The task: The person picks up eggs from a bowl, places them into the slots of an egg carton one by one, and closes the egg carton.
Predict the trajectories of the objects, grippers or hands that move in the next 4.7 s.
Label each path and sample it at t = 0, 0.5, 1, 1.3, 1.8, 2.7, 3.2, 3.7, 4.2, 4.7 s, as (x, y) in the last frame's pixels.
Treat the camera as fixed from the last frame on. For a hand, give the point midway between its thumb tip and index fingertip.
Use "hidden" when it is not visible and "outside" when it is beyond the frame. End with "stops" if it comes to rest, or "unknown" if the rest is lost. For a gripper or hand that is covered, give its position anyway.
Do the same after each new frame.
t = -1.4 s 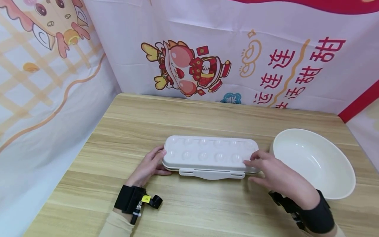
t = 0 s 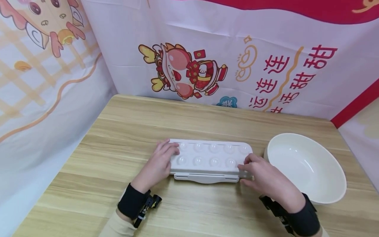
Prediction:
left hand: (170, 158) (185, 162) (189, 168) (188, 168) (186, 168) (176, 160) (175, 158) unknown
right hand: (237, 175) (237, 174) (234, 174) (217, 169) (188, 162) (184, 159) (183, 160) (184, 158) (187, 160) (192, 161)

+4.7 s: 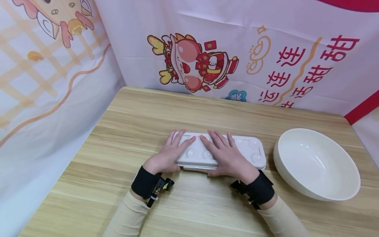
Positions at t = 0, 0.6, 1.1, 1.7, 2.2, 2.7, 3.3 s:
right hand: (201, 155) (208, 158) (216, 162) (220, 164) (225, 165) stops

